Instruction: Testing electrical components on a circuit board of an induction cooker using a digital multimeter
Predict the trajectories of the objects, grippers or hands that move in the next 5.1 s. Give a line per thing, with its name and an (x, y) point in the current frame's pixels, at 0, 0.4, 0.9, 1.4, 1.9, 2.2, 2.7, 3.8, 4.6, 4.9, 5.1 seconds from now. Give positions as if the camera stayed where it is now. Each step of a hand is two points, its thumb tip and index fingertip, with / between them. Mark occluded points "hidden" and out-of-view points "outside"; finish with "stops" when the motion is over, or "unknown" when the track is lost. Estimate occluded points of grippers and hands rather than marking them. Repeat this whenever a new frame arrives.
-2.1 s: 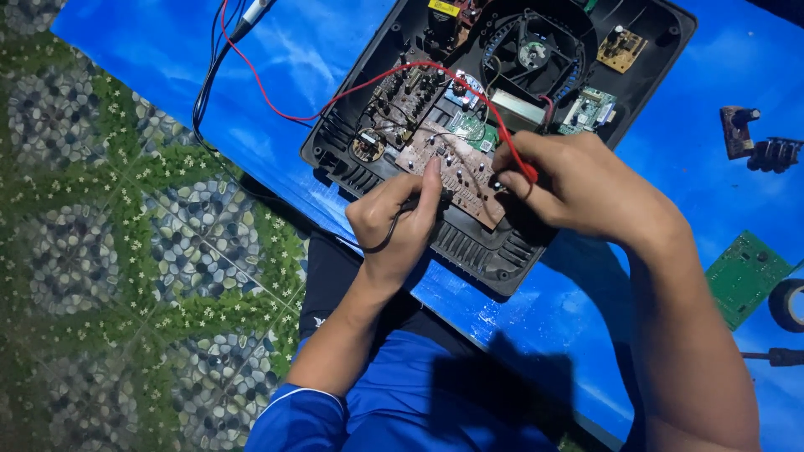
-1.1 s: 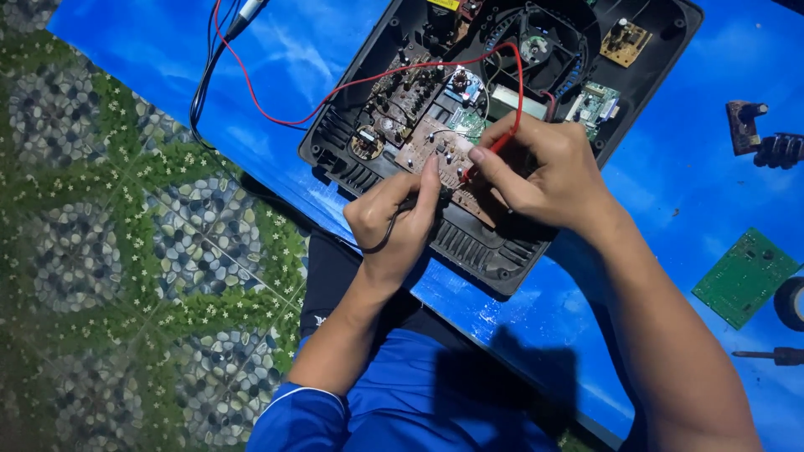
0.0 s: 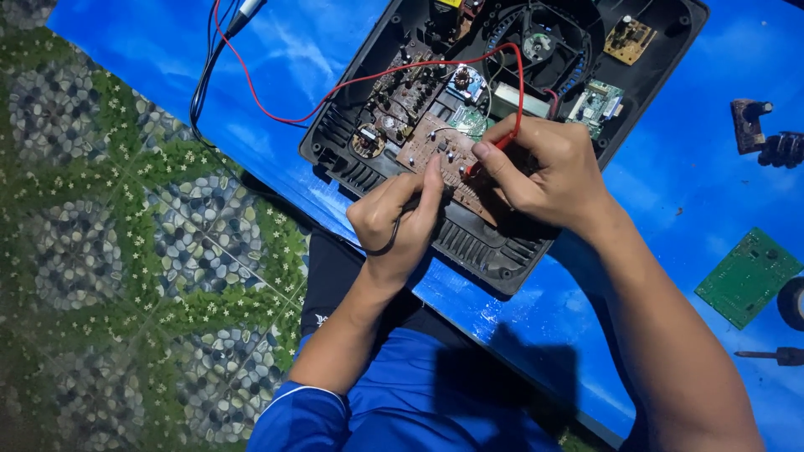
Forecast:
left hand: (436, 157)/(436, 196) (437, 157)/(436, 199) (440, 158)/(437, 199) (443, 158)/(439, 200) (444, 159)/(439, 202) (443, 161)/(439, 203) (444, 163)/(440, 204) stops

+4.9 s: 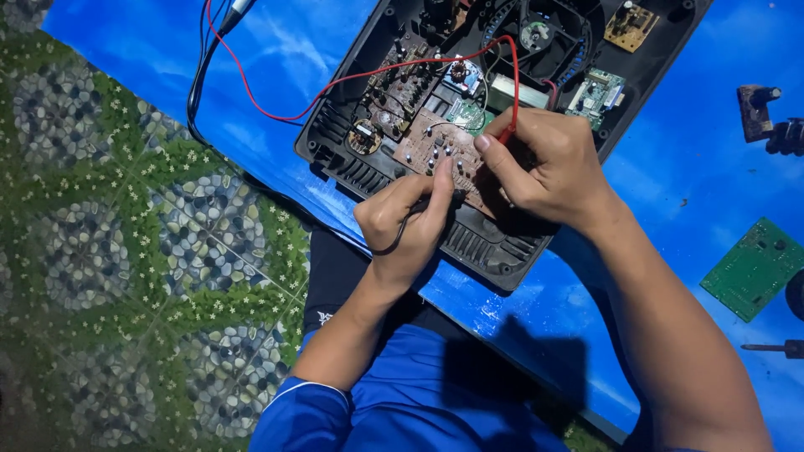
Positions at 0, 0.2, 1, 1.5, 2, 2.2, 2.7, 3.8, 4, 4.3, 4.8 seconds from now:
red multimeter probe: (496, 146) (497, 146) (499, 147) (500, 148) (503, 146) (503, 147) (497, 155) (515, 153) (510, 157) (505, 157) (508, 133)
black multimeter probe: (428, 203) (429, 203) (430, 205) (429, 208) (431, 210) (440, 215) (440, 212) (447, 212) (447, 210) (446, 208) (395, 192)
left hand: (449, 160)/(445, 200) (448, 160)/(445, 202) (450, 161)/(447, 204) (449, 163)/(447, 204) (452, 165)/(449, 207) (458, 171)/(453, 212) (460, 170)/(453, 211) (467, 177)/(458, 203) (466, 175)/(459, 196) (465, 176)/(461, 194) (421, 152)/(419, 174)
right hand: (486, 136)/(485, 150) (484, 139)/(484, 151) (486, 138)/(486, 152) (486, 138)/(485, 151) (488, 136)/(488, 150) (488, 140)/(488, 151) (483, 145)/(485, 155) (508, 160)/(506, 153) (500, 163)/(499, 157) (497, 166)/(501, 160) (494, 136)/(494, 129)

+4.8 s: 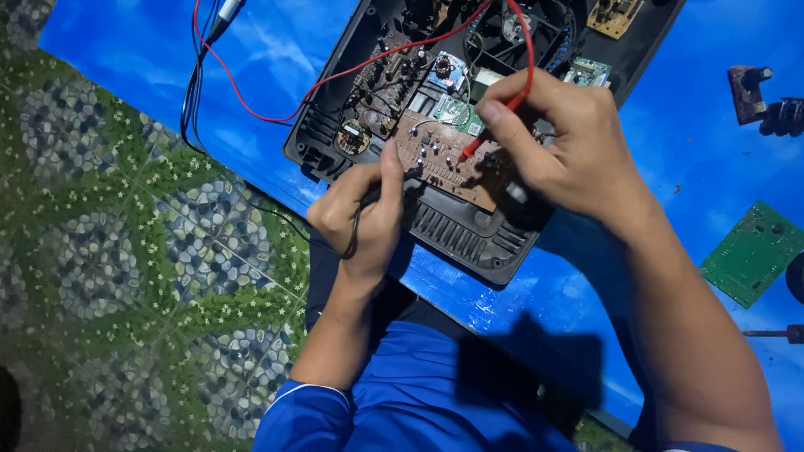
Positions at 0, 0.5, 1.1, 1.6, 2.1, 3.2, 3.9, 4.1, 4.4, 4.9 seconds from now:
red multimeter probe: (490, 128) (463, 115) (451, 127) (452, 132) (445, 126) (417, 140) (418, 138) (420, 134) (434, 128) (448, 121)
black multimeter probe: (382, 192) (375, 173) (382, 171) (383, 172) (366, 167) (361, 172) (365, 170) (369, 171) (377, 171) (378, 168)
left hand: (405, 151)/(405, 173) (375, 134)/(379, 159) (381, 133)/(383, 159) (381, 134)/(385, 162) (362, 128)/(368, 157) (360, 131)/(366, 154) (364, 131)/(371, 156) (370, 133)/(376, 160) (379, 133)/(382, 158) (380, 131)/(383, 156)
right hand: (477, 131)/(476, 124) (474, 116)/(471, 99) (463, 129)/(456, 113) (463, 133)/(456, 120) (461, 130)/(452, 110) (416, 143)/(415, 132) (418, 144)/(419, 135) (424, 133)/(421, 126) (441, 119)/(440, 114) (456, 108)/(456, 106)

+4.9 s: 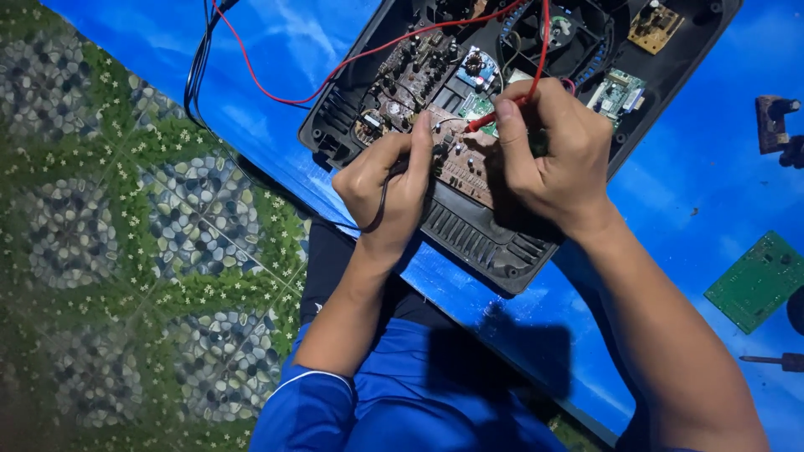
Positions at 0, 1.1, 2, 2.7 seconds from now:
left hand: (424, 118)/(421, 146) (433, 101)/(429, 128) (437, 107)/(432, 132) (442, 113)/(436, 140)

